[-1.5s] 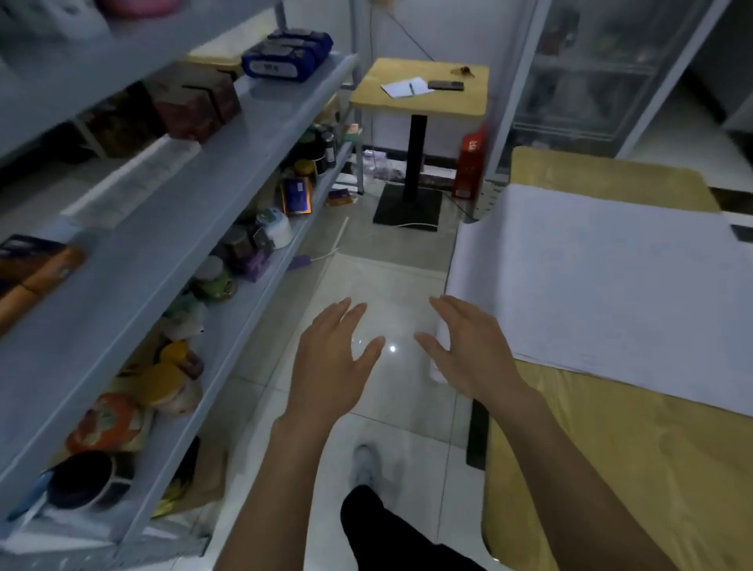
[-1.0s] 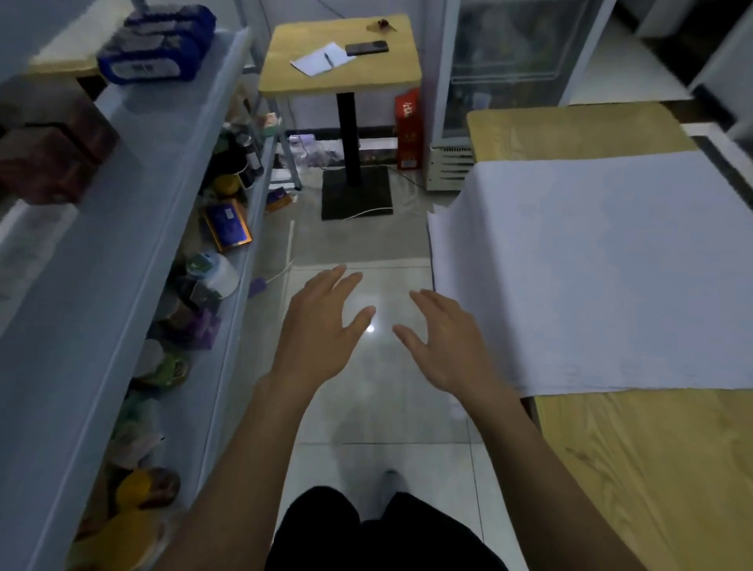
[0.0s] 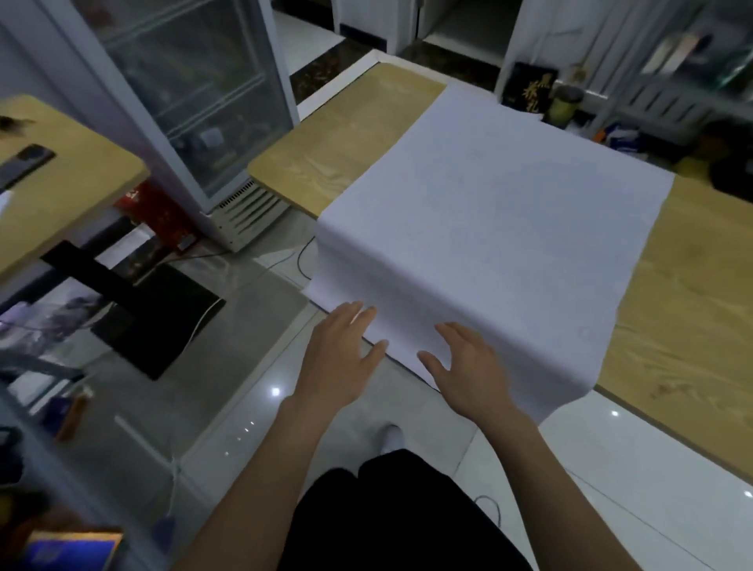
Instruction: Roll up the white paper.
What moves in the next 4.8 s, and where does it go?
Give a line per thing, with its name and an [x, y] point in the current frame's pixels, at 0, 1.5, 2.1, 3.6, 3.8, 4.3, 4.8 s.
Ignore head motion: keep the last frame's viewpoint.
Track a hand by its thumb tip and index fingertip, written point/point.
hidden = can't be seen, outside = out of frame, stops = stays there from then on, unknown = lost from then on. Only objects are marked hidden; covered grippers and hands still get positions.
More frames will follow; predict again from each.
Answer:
white paper sheet with grey patterned side: [488, 235] [469, 251] [464, 263] [461, 272] [462, 275] [461, 258] [460, 245]
left hand: [383, 336]/[373, 300] [371, 341]/[380, 344] [371, 341]/[378, 343] [374, 338]/[376, 335] [375, 332]/[374, 334] [367, 337]/[373, 324] [356, 338]/[353, 339]
right hand: [422, 349]/[438, 321] [403, 363]/[419, 355] [402, 365]/[416, 355] [409, 369]/[415, 360] [408, 365]/[415, 365] [410, 356]/[407, 357] [381, 367]/[395, 363]

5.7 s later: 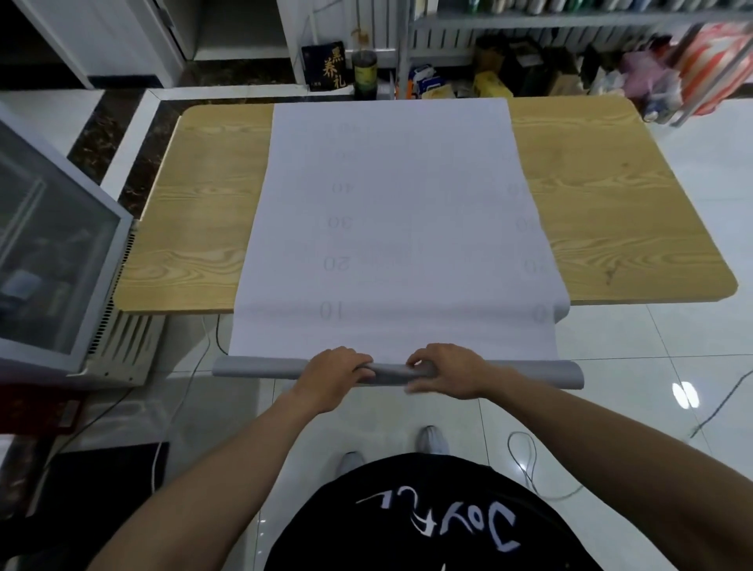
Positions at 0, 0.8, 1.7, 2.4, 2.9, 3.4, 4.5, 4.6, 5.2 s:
left hand: [369, 363]/[365, 366] [369, 359]/[374, 335] [364, 368]/[363, 341] [366, 353]/[368, 332] [369, 354]/[365, 334] [375, 362]/[373, 328] [375, 353]/[375, 320] [377, 357]/[375, 325] [376, 364]/[368, 336]
right hand: [407, 385]/[411, 365] [416, 368]/[426, 357] [416, 370]/[426, 351] [418, 367]/[420, 338] [423, 355]/[422, 337] [435, 354]/[434, 340] [431, 362]/[428, 332] [432, 359]/[429, 333] [433, 356]/[436, 338]

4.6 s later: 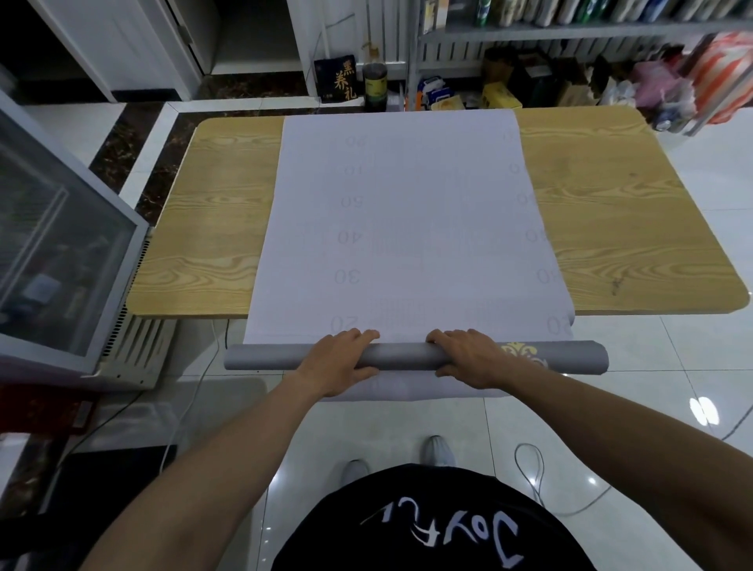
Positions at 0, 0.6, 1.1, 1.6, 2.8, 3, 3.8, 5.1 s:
white paper sheet with grey patterned side: [408, 251] [408, 250] [409, 248] [409, 245] [414, 231] [409, 229] [403, 212] [407, 200]
left hand: [378, 364]/[377, 332] [377, 371]/[370, 343] [375, 364]/[367, 338] [371, 346]/[369, 325] [370, 331]/[363, 316] [365, 320]/[360, 307] [364, 298]/[354, 284] [365, 277]/[353, 273]
right hand: [433, 367]/[431, 341] [434, 364]/[438, 346] [438, 355]/[439, 338] [440, 351]/[440, 330] [443, 327]/[442, 308] [443, 338]/[442, 302] [441, 300]/[454, 288] [442, 286]/[456, 277]

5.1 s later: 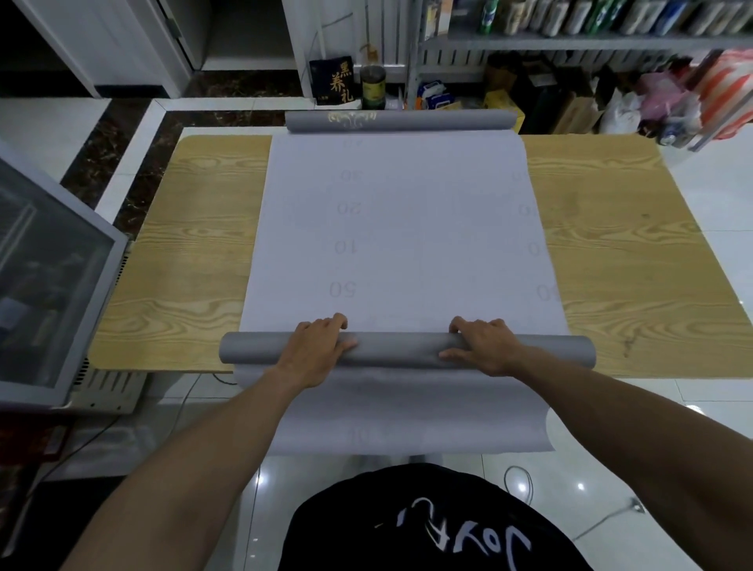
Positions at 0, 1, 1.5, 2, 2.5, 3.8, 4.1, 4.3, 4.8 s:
white paper sheet with grey patterned side: [402, 250] [404, 252] [405, 253] [408, 258] [408, 267] [410, 280] [415, 282] [415, 285] [412, 291]
left hand: [355, 336]/[341, 329] [363, 354]/[344, 338] [370, 351]/[350, 335] [371, 351]/[350, 336] [368, 345]/[348, 340] [369, 345]/[351, 322] [364, 345]/[349, 337] [368, 347]/[352, 320] [368, 357]/[349, 339]
right hand: [439, 349]/[455, 334] [441, 345]/[461, 334] [443, 341]/[459, 333] [445, 344]/[460, 335] [445, 349]/[459, 339] [451, 348]/[465, 332] [449, 362]/[464, 340] stops

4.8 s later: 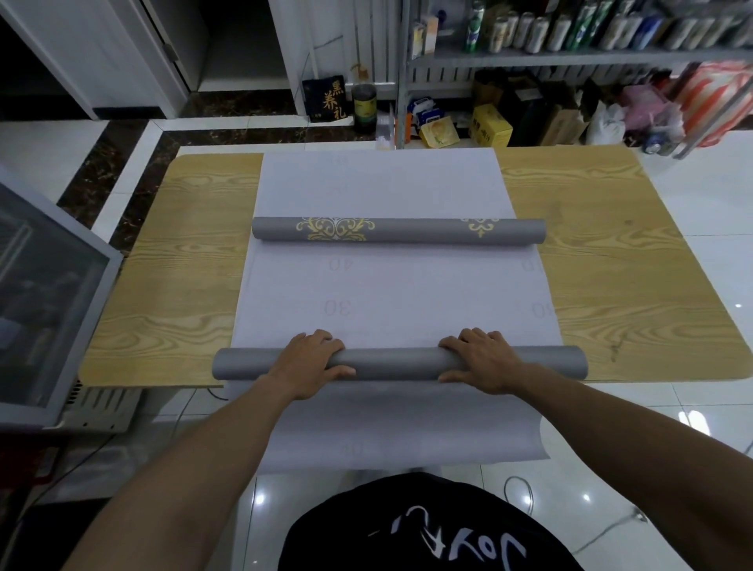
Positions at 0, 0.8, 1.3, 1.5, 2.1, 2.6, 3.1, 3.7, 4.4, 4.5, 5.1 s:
white paper sheet with grey patterned side: [400, 301] [401, 303] [400, 310] [402, 312] [401, 318] [402, 324] [406, 329] [406, 334] [408, 337] stops
left hand: [356, 368]/[340, 350] [360, 371]/[341, 334] [359, 353]/[344, 343] [356, 349]/[342, 346] [368, 354]/[350, 348] [363, 371]/[348, 347] [364, 378]/[354, 343] [359, 374]/[350, 337] [361, 365]/[348, 337] [361, 360]/[348, 332] [362, 368]/[352, 328]
right hand: [438, 373]/[442, 343] [440, 358]/[455, 346] [443, 367]/[453, 341] [441, 372]/[454, 344] [444, 368]/[453, 342] [443, 377]/[452, 341] [447, 369]/[453, 336] [450, 361]/[458, 336] [450, 362]/[459, 334] [450, 372]/[457, 332] [453, 368]/[458, 332]

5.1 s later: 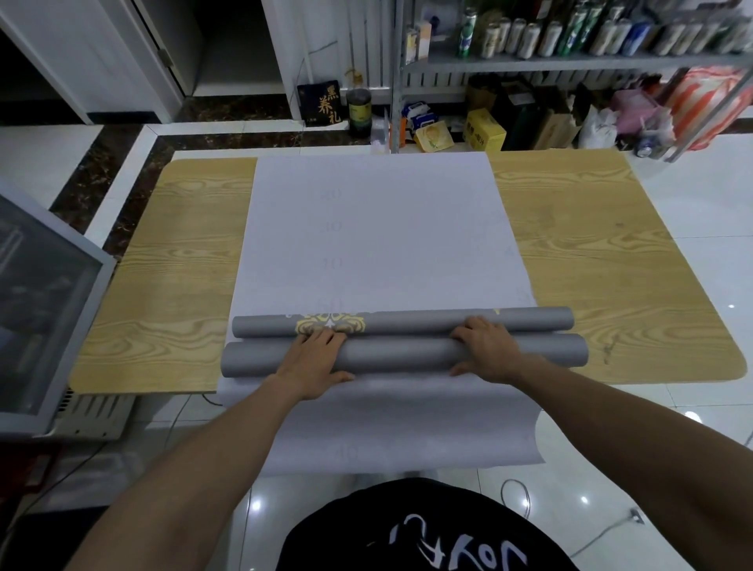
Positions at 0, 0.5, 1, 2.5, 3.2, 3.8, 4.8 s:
left hand: [356, 371]/[346, 331] [360, 362]/[349, 334] [362, 358]/[355, 326] [368, 357]/[355, 332] [342, 365]/[327, 324] [338, 341]/[324, 317] [354, 330]/[351, 306]
right hand: [447, 370]/[452, 334] [446, 375]/[453, 336] [447, 372]/[452, 332] [449, 362]/[453, 335] [468, 365]/[483, 330] [474, 338]/[490, 326] [449, 327]/[445, 308]

